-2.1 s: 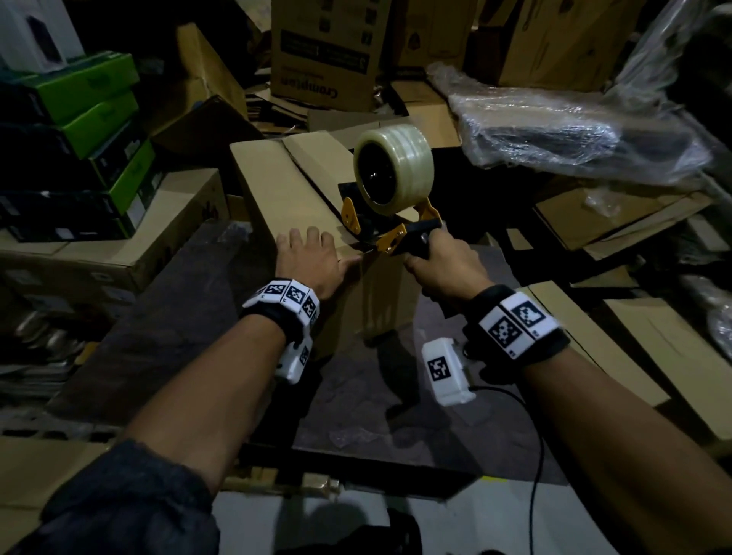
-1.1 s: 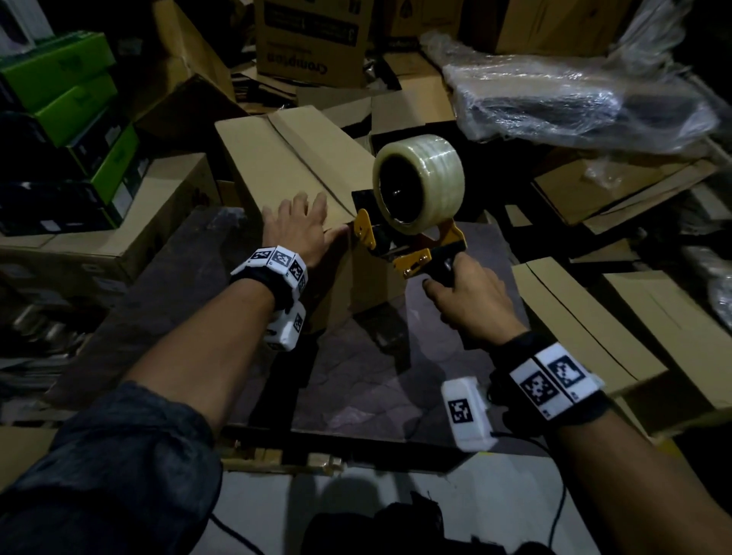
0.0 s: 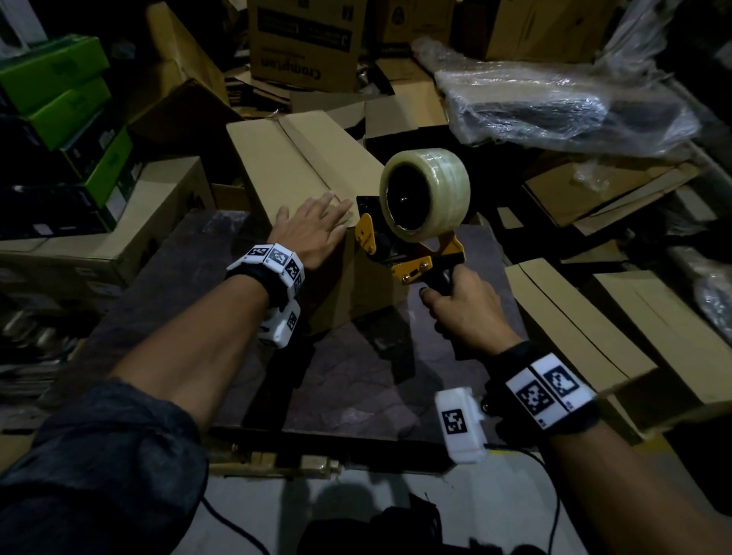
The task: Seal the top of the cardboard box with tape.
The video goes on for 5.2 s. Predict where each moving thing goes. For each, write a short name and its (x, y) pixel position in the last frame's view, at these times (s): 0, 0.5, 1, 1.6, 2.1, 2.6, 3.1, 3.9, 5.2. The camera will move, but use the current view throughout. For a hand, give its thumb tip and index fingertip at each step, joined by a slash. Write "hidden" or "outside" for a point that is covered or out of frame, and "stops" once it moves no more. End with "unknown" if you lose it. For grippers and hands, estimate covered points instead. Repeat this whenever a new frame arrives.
plain brown cardboard box: (325, 204) (325, 204) (325, 204) (325, 204) (325, 204) (325, 204) (329, 204) (331, 203) (314, 222)
yellow tape dispenser with clear tape roll: (416, 231) (419, 247) (430, 232) (417, 248) (427, 273) (418, 257) (433, 343) (442, 319) (443, 278)
left hand: (344, 224)/(348, 198) (343, 226)/(350, 211) (344, 227)/(350, 204) (344, 227)/(349, 213) (347, 228)/(357, 215) (345, 228)/(358, 214) (369, 220)/(353, 211) (351, 255)/(352, 210) (363, 284)/(372, 303)
right hand: (419, 289)/(432, 287) (412, 306)/(425, 306) (417, 294)/(430, 293) (409, 308)/(421, 306) (412, 327)/(426, 332) (408, 311)/(418, 316) (429, 395)/(432, 398) (437, 374)/(440, 380) (430, 342)/(434, 347)

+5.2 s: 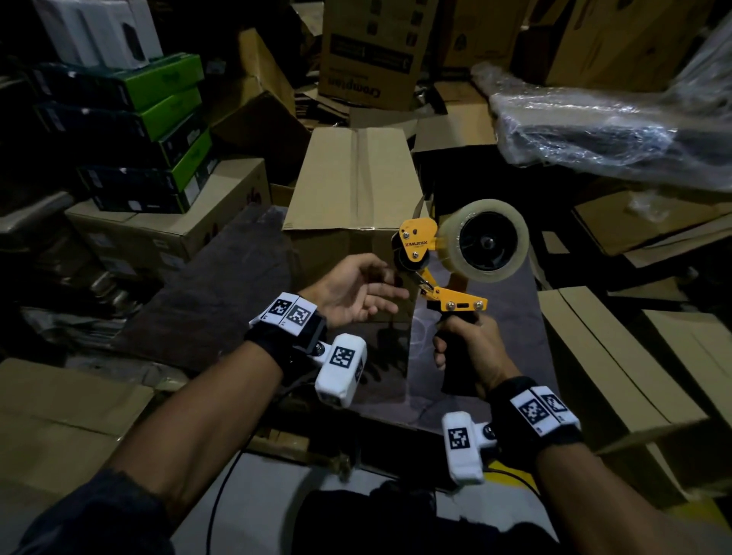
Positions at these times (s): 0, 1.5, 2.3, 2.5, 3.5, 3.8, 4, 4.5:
yellow tape dispenser with clear tape roll: (460, 269) (434, 259) (446, 263) (451, 265) (478, 248) (468, 234) (462, 220) (446, 200)
left hand: (385, 265)/(391, 281) (366, 273)/(382, 276) (381, 253)/(386, 266) (388, 274)/(390, 268) (312, 285)/(313, 290) (290, 259)/(293, 264) (275, 240)/(281, 248) (268, 215)/(270, 225)
right hand: (441, 328)/(444, 330) (420, 320)/(420, 322) (417, 309)/(421, 313) (425, 317)/(426, 315) (446, 296)/(446, 295) (442, 285)/(437, 276) (442, 275)/(448, 277) (431, 258)/(433, 254)

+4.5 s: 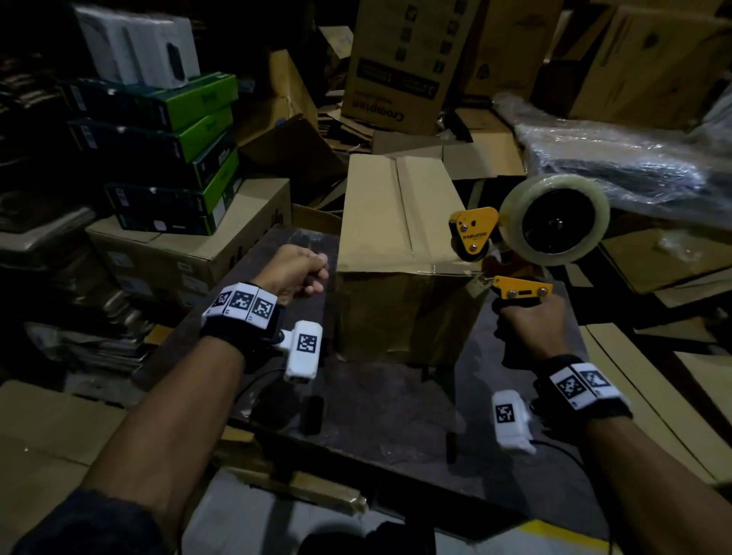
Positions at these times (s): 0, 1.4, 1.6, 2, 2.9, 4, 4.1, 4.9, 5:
yellow tape dispenser with clear tape roll: (523, 252) (520, 267) (518, 267) (518, 251) (510, 224) (548, 256) (544, 259) (529, 276) (532, 275)
left hand: (322, 255)/(325, 267) (353, 282)/(353, 265) (349, 279)/(352, 260) (339, 278)/(347, 259) (305, 286)/(326, 251) (319, 279)/(330, 248) (317, 276)/(327, 246) (519, 346)/(495, 284) (553, 334)/(512, 270)
right hand: (499, 310)/(511, 311) (498, 321)/(504, 321) (500, 323)/(505, 324) (505, 305)/(511, 312) (536, 268)/(547, 268) (567, 296)/(578, 299) (563, 300)/(574, 304) (547, 324)/(558, 324) (549, 323)/(560, 325)

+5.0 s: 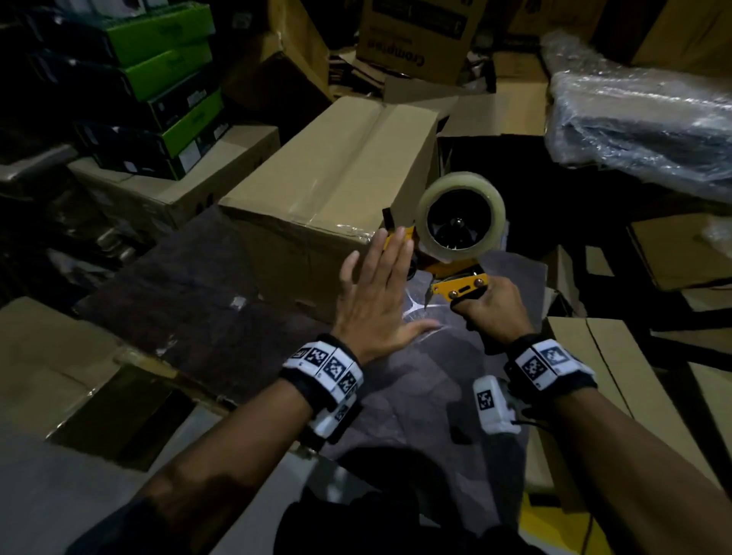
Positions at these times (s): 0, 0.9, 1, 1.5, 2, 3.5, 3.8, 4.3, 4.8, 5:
yellow tape dispenser with clear tape roll: (448, 249) (451, 245) (454, 246) (470, 252) (469, 256) (449, 325) (455, 335) (458, 342) (455, 349) (456, 348)
left hand: (438, 317)/(400, 239) (371, 261)/(360, 217) (367, 252)/(358, 221) (363, 244)/(354, 226) (362, 243)/(354, 226) (355, 237)/(353, 217) (389, 232)/(360, 236) (387, 256)/(355, 227) (378, 246)/(356, 220) (372, 248)/(362, 222)
right hand: (459, 306)/(467, 310) (472, 301)/(483, 305) (473, 304)/(484, 307) (480, 310)/(488, 314) (482, 300)/(505, 312) (465, 374)/(473, 376) (459, 392)/(461, 395) (461, 399)/(463, 401) (448, 385)/(462, 395) (463, 369)/(478, 377)

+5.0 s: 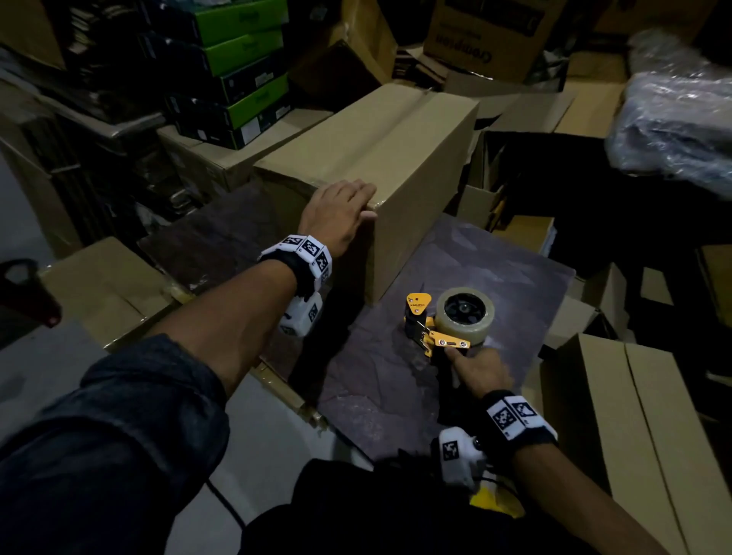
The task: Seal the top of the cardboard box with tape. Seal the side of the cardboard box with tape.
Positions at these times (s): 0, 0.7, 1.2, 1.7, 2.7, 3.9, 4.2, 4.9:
plain brown cardboard box: (368, 180) (355, 173) (339, 163) (335, 161) (329, 160) (335, 176) (350, 182) (349, 184)
left hand: (373, 212)/(370, 188) (340, 202)/(340, 169) (306, 184)/(315, 168) (284, 175)/(297, 157) (263, 164)/(281, 171) (250, 143)/(245, 146) (249, 145)/(244, 148) (270, 180)/(234, 173)
right hand: (448, 346)/(465, 359) (362, 211)/(381, 188) (355, 202)/(369, 188) (319, 189)/(351, 189) (325, 189)/(347, 185) (274, 177)/(293, 169) (335, 165)/(346, 155) (344, 162)/(357, 152)

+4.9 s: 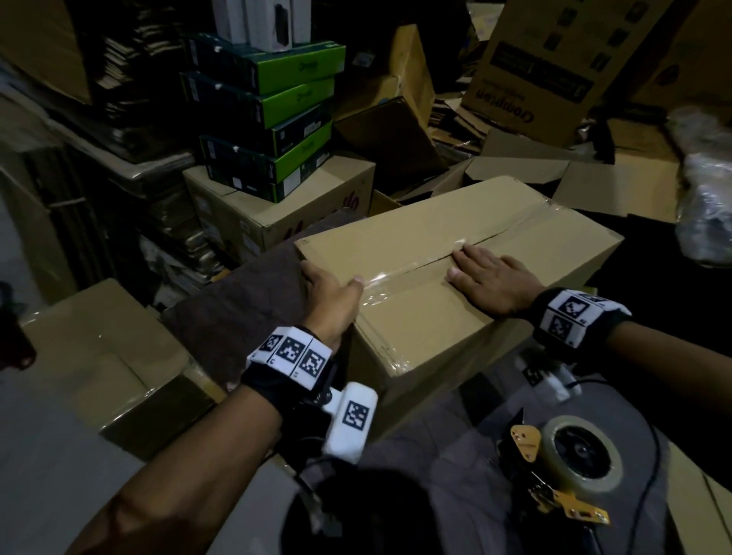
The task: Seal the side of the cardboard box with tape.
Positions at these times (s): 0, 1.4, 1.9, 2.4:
plain brown cardboard box: (450, 292) (389, 286) (371, 287) (353, 291)
left hand: (356, 282)/(304, 264) (359, 344)/(342, 269) (373, 339)/(368, 261) (409, 338)/(393, 262)
right hand: (451, 270)/(455, 250) (407, 260)/(419, 252) (424, 263)/(447, 248) (476, 249)/(487, 253)

